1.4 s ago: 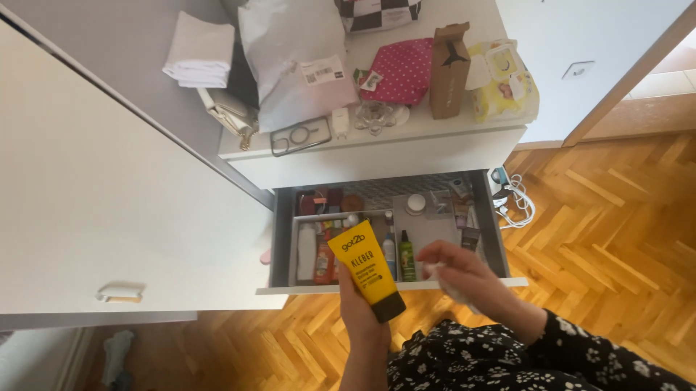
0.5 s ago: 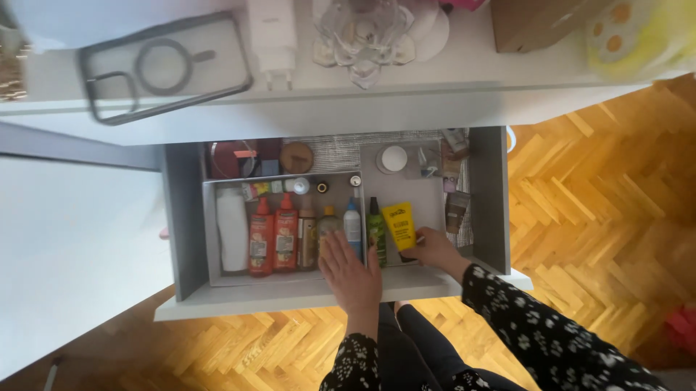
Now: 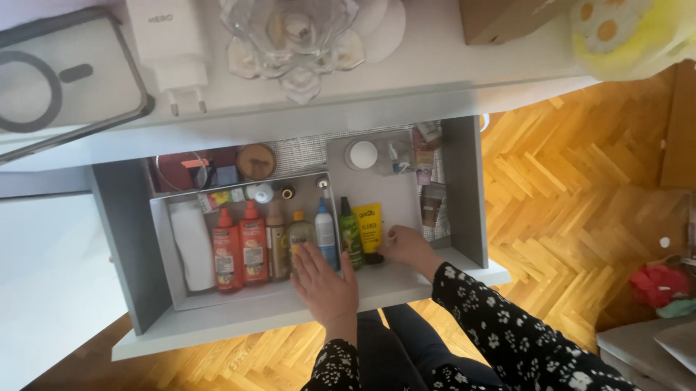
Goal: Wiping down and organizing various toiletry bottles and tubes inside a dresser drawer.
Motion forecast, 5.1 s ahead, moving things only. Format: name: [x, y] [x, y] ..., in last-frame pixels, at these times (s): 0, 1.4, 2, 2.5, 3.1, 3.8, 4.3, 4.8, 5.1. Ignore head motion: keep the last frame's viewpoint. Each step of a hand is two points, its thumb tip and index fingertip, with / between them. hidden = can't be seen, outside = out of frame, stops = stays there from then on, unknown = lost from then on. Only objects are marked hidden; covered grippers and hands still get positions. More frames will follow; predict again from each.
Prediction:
brown Sundance sunscreen tube: [433, 206] outside hidden hidden hidden hidden hidden hidden outside
left hand: [343, 253]/[304, 242] outside unknown
right hand: [378, 250]/[393, 237] outside unknown

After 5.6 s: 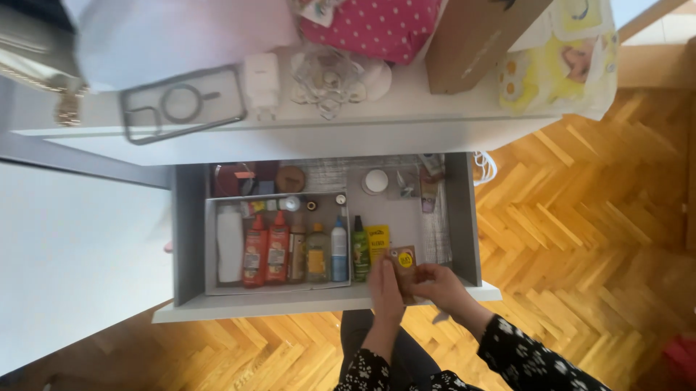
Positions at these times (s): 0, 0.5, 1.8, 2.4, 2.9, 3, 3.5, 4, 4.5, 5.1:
brown Sundance sunscreen tube: [403, 272] [401, 248] stops
pink Balea tube: [428, 194] [428, 194] [432, 208] outside hidden hidden hidden hidden hidden hidden
white wet wipe: [440, 316] [420, 286] [434, 257] [437, 349] outside outside hidden hidden outside hidden
left hand: [387, 262]/[391, 250] [378, 256]/[355, 239] [380, 255]/[358, 238] [347, 289]/[400, 286] outside outside unknown
right hand: [409, 290]/[410, 278] [399, 265]/[411, 256] [431, 228]/[431, 236] [436, 332]/[423, 319] outside outside unknown

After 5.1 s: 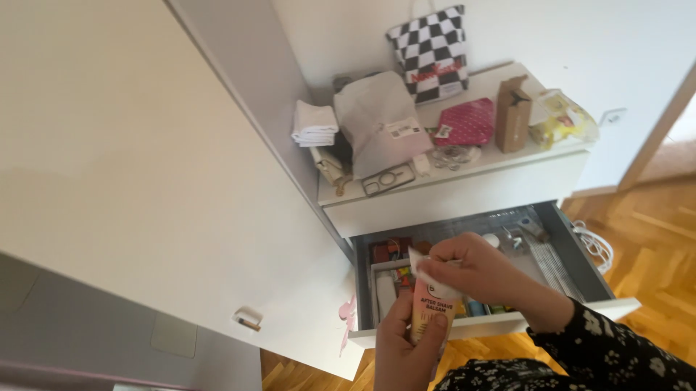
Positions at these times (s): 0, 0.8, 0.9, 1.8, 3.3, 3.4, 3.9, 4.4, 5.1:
pink Balea tube: [433, 316] [436, 318] [440, 321] [442, 330] [409, 348] [407, 349] [450, 358] [509, 353] [597, 332]
white wet wipe: [433, 277] [460, 290] [460, 289] [457, 304] [411, 313] [411, 320] [429, 303] [498, 297] [588, 274]
left hand: [441, 316]/[438, 305] [411, 303]/[437, 308] [413, 304]/[431, 292] [417, 319]/[425, 301] [373, 319]/[408, 301] [364, 328]/[403, 304] [413, 322]/[440, 307] [523, 343]/[520, 336] [551, 292]/[581, 291]
right hand: [424, 270]/[435, 280] [444, 293]/[435, 277] [445, 295]/[433, 280] [439, 321]/[433, 289] [431, 337]/[408, 325] [434, 344]/[412, 335] [440, 335]/[427, 328] [487, 312]/[487, 311] [596, 290]/[556, 277]

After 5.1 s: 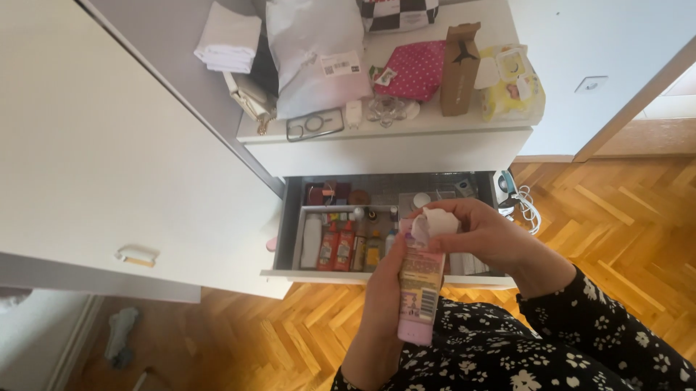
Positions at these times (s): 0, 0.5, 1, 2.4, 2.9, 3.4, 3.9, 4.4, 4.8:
pink Balea tube: [421, 282] [428, 292] [426, 297] [408, 287] [409, 265] [418, 236] [459, 272] [456, 278] [457, 267]
white wet wipe: [436, 225] [434, 230] [445, 238] [423, 237] [438, 273] [448, 280] hidden hidden hidden
left hand: [395, 237]/[427, 240] [398, 253]/[430, 256] [386, 259]/[424, 263] [374, 248]/[410, 246] [394, 240]/[397, 232] [402, 227]/[406, 223] [414, 266]/[399, 251] stops
right hand: [431, 244]/[408, 223] [437, 231]/[412, 229] [435, 261]/[416, 240] [437, 253]/[426, 244] [431, 278]/[419, 257] [438, 271]/[432, 253] [459, 285]/[472, 293] [457, 300]/[468, 305] [461, 249]/[471, 249]

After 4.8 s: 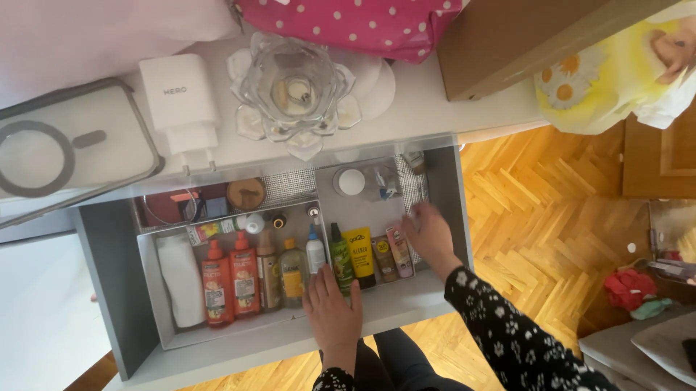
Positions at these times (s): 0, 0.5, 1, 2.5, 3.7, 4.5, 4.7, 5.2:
white Nivea tube: [414, 163] [416, 167] [434, 357] hidden hidden hidden hidden hidden
left hand: [354, 283]/[323, 265] [355, 285]/[325, 269] [377, 291]/[379, 267] unknown
right hand: [404, 218]/[415, 209] [413, 193]/[412, 165] [435, 333]/[435, 293] unknown

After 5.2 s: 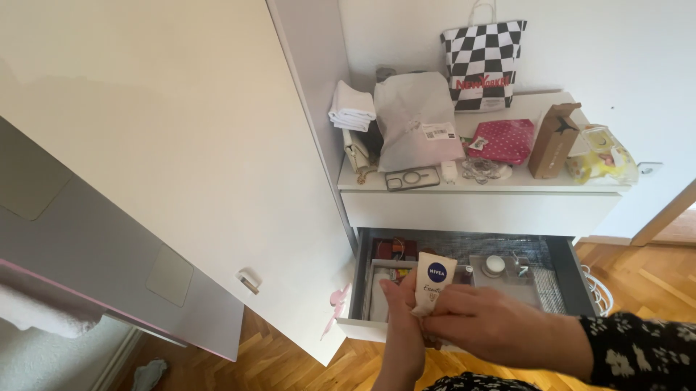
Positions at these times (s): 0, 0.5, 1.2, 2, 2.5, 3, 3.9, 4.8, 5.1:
white Nivea tube: [432, 290] [432, 290] [441, 304] [470, 302] [470, 325] [509, 335] [488, 317] [528, 363] [510, 371]
white wet wipe: [424, 307] [418, 303] [460, 330] [489, 344] [492, 339] [515, 287] [564, 333] hidden hidden
left hand: [379, 278]/[436, 269] [384, 280]/[437, 284] [423, 279]/[424, 251] [456, 286]/[453, 260] [450, 298]/[471, 291] [484, 305]/[504, 309] [465, 296]/[467, 283] [477, 358]/[461, 336] [479, 357]/[458, 340]
right hand: [446, 337]/[431, 327] [437, 336]/[426, 325] [470, 332]/[464, 321] [493, 341]/[487, 329] [502, 366]/[490, 343] [521, 317]/[514, 307] [562, 317]/[565, 335] [520, 374]/[523, 371] [506, 385]/[508, 379]

